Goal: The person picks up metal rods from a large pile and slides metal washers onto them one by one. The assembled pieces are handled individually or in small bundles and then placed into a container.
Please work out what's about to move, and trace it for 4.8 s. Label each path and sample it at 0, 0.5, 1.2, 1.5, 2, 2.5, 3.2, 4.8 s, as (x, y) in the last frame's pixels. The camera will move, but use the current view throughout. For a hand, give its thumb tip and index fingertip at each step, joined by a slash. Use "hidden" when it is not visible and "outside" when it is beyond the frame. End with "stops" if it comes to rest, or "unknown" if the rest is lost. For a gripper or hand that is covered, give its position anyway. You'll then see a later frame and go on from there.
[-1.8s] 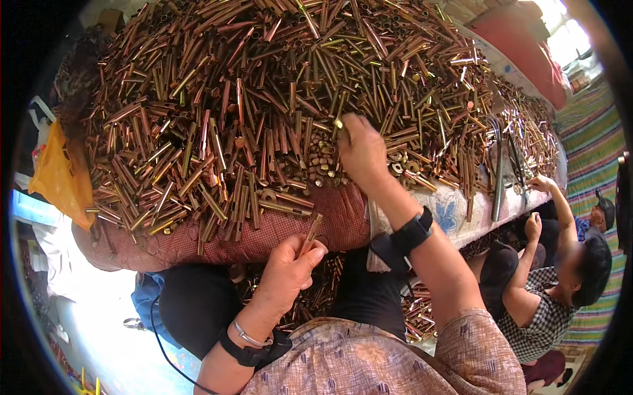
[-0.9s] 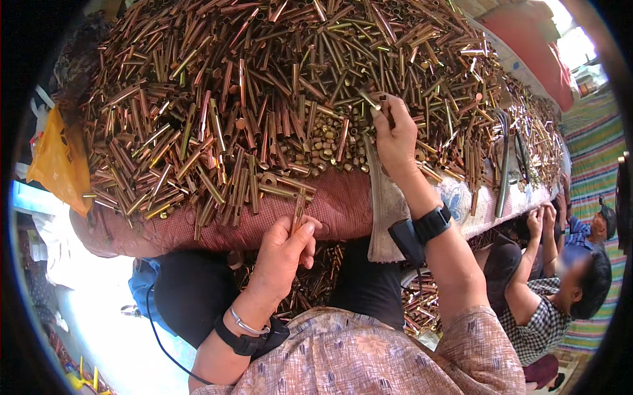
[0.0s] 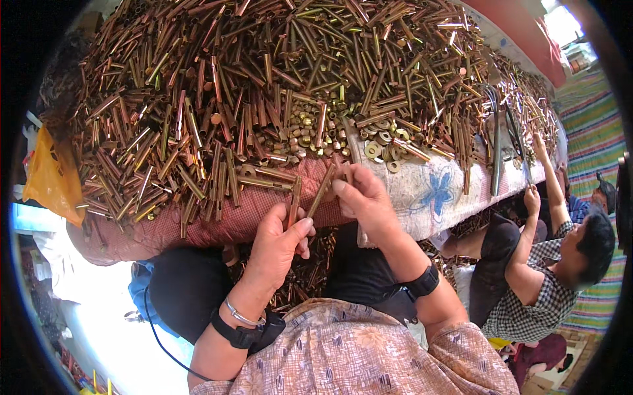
copper-colored sleeved rod: (295, 200) (296, 201) (304, 204) (304, 205) (304, 206) (303, 207) (306, 210) (292, 204)
brass-colored threaded rod: (320, 192) (317, 193) (327, 198) (326, 198) (327, 199) (326, 202) (329, 205) (303, 197)
brass-colored metal sleeve: (348, 177) (353, 173) (370, 152) (369, 153) (381, 168) (370, 168) (354, 169) (302, 202)
flat metal washer: hidden hidden hidden hidden (372, 155) (342, 180) (330, 206) hidden
right hand: (337, 182)/(335, 176) (359, 181)/(360, 170) (378, 162)/(378, 150) (379, 161)/(379, 145) (371, 164)/(375, 156) (346, 190)/(350, 180) (371, 147)/(366, 147) (333, 105)/(333, 91)

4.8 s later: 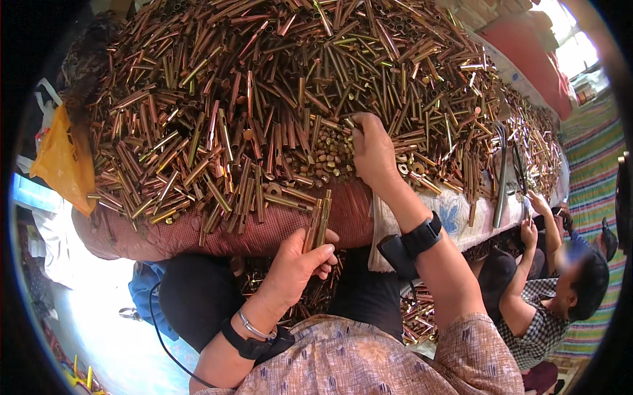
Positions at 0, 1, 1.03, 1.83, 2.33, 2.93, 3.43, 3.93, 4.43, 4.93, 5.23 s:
brass-colored threaded rod: (323, 219) (312, 213) (312, 213) (322, 221) (324, 223) (328, 225) (320, 221) (330, 228) (332, 231) (328, 225) (317, 221)
bronze-colored threaded rod: (337, 124) (325, 206) (325, 206) (336, 216) (337, 217) (341, 222) (339, 219) (347, 226) (347, 229) (347, 224) (341, 219)
bronze-colored metal sleeve: hidden (328, 247) (330, 247) (387, 180) (382, 187) (374, 197) (375, 195) (376, 194) (371, 200) (358, 207) (341, 219)
flat metal washer: hidden hidden hidden hidden hidden (358, 194) (341, 216) (349, 225) (350, 228) (344, 229) hidden
left hand: (331, 246)/(331, 240) (320, 232)/(322, 233) (321, 233)/(321, 233) (330, 247)/(328, 240) (331, 249)/(329, 240) (332, 252)/(331, 244) (330, 245)/(326, 239) (333, 252)/(331, 246) (331, 254)/(330, 249) (333, 248)/(332, 242) (331, 241)/(327, 235)
right hand: (357, 133)/(358, 120) (336, 248)/(332, 237) (337, 249)/(333, 239) (392, 188)/(393, 177) (397, 185)/(400, 179) (364, 195)/(374, 199) (362, 209)/(358, 206) (391, 174)/(384, 169) (390, 176)/(383, 174) (363, 187)/(358, 191) (338, 211)/(334, 211)

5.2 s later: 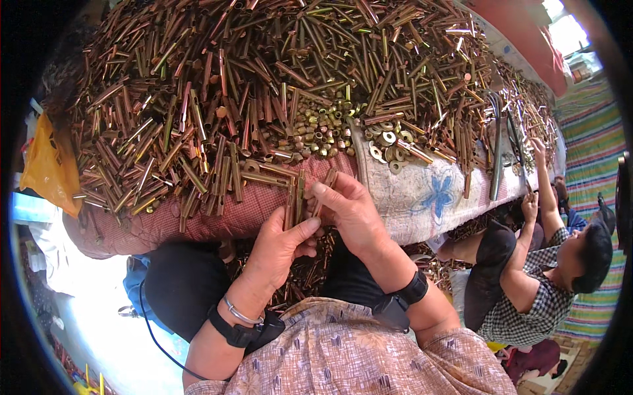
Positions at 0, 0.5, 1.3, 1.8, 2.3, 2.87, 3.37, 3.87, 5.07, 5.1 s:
copper-colored sleeved rod: (290, 203) (285, 200) (279, 201) (270, 199) (268, 199) (274, 197) (288, 206) stops
brass-colored threaded rod: (300, 197) (296, 195) (290, 197) (280, 195) (277, 195) (284, 195) (297, 204) (300, 203) stops
bronze-colored threaded rod: (324, 194) (306, 189) (298, 193) (290, 191) (287, 190) (293, 188) (308, 201) (310, 201) stops
copper-colored threaded rod: hidden hidden hidden hidden (300, 129) (324, 194) (327, 199) (329, 199) stops
bronze-colored metal sleeve: (324, 194) (306, 192) hidden hidden hidden hidden hidden hidden hidden hidden
copper-colored metal sleeve: hidden hidden hidden hidden hidden (358, 147) (374, 152) (365, 171) (375, 160) (375, 160)
flat metal washer: hidden hidden hidden hidden hidden hidden hidden (346, 173) (339, 193) (339, 194)
left hand: (315, 217)/(311, 211) (311, 218)/(305, 212) (311, 223)/(303, 215) (307, 219)/(298, 215) (300, 216)/(295, 213) (303, 213)/(299, 205) (315, 227)/(310, 220) (317, 227)/(311, 220) stops
right hand: (320, 184)/(317, 185) (322, 142)/(319, 137) (333, 135)/(326, 117) (295, 137)/(296, 121) (321, 136)/(326, 131) (347, 157)/(344, 163) (382, 161)/(386, 148) (356, 175)/(364, 173) (370, 159)/(365, 149) (372, 156)/(367, 145)

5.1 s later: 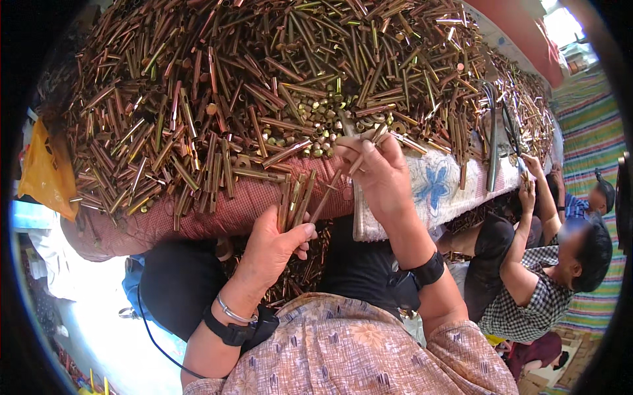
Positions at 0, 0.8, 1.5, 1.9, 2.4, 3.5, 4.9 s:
copper-colored sleeved rod: (284, 201) (288, 208) (282, 202) (270, 200) (260, 199) (251, 258) (253, 268)
brass-colored threaded rod: (295, 200) (299, 207) (292, 201) (278, 197) (269, 195) (261, 257) (262, 268)
bronze-colored threaded rod: (305, 198) (308, 204) (303, 197) (288, 195) (279, 191) (271, 256) (270, 267)
copper-colored threaded rod: (325, 196) (327, 204) (324, 200) (316, 198) (305, 189) (301, 263) (294, 274)
copper-colored metal sleeve: (367, 152) (354, 170) (336, 182) (316, 198) (305, 189) (299, 265) (293, 275)
flat metal washer: (331, 187) (333, 196) (322, 208) hidden hidden hidden hidden
small brass nut: hidden hidden hidden hidden hidden (330, 242) (314, 257)
left hand: (311, 226)/(305, 217) (311, 230)/(306, 222) (311, 224)/(307, 217) (304, 220)/(297, 210) (294, 218)/(288, 208) (281, 284)/(275, 273) (278, 291)/(273, 285)
right hand: (364, 148)/(359, 137) (365, 152)/(355, 149) (339, 169)/(330, 169) (318, 184)/(308, 187) (331, 164)/(321, 145) (345, 242)/(339, 230) (311, 247)/(315, 251)

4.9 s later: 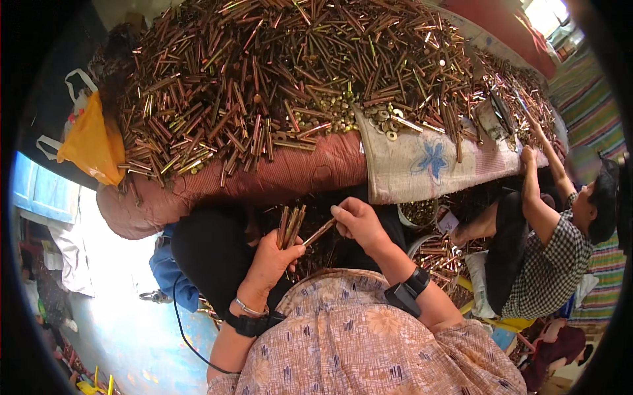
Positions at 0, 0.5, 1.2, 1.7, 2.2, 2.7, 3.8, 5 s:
copper-colored sleeved rod: (283, 226) (284, 225) (283, 224) (281, 225) (285, 221) (288, 219) (295, 223) (296, 226)
brass-colored threaded rod: (291, 226) (292, 226) (290, 224) (287, 225) (293, 219) (299, 217) (307, 224) (309, 226)
bronze-colored threaded rod: (298, 225) (298, 223) (297, 223) (292, 220) (299, 215) (306, 215) (318, 222) (318, 227)
small brass nut: hidden hidden hidden hidden hidden (328, 197) (327, 211) (327, 215)
left hand: (303, 247)/(299, 243) (304, 246)/(300, 242) (303, 245)/(299, 241) (298, 241)/(293, 237) (302, 234)/(304, 230) (308, 234)/(304, 225) (310, 239)/(305, 234) (310, 240)/(306, 239)
right hand: (333, 209)/(336, 215) (333, 212)/(335, 215) (332, 209)/(334, 214) (353, 157)/(356, 150) (350, 136)/(353, 130) (331, 195)/(328, 190) (324, 201)/(326, 202) (325, 205)/(326, 211)

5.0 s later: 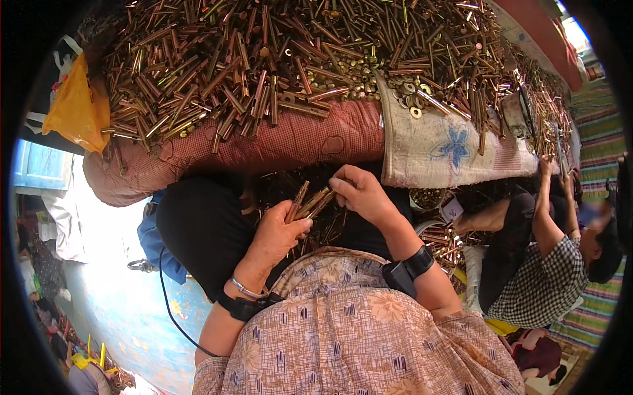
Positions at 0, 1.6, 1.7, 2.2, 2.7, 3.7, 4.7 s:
small brass nut: hidden hidden (348, 140) (324, 179) (325, 184) (328, 193) (326, 194)
left hand: (311, 220)/(307, 217) (304, 206)/(304, 207) (303, 205)/(305, 208) (308, 210)/(310, 213) (310, 213)/(307, 215) (310, 217)/(303, 217) (308, 218)/(299, 217)
right hand: (332, 181)/(332, 187) (368, 111)/(369, 104) (353, 138)/(350, 137) (332, 178)/(325, 172) (330, 181)/(326, 177) (325, 182)/(328, 191) (325, 183)/(326, 192)

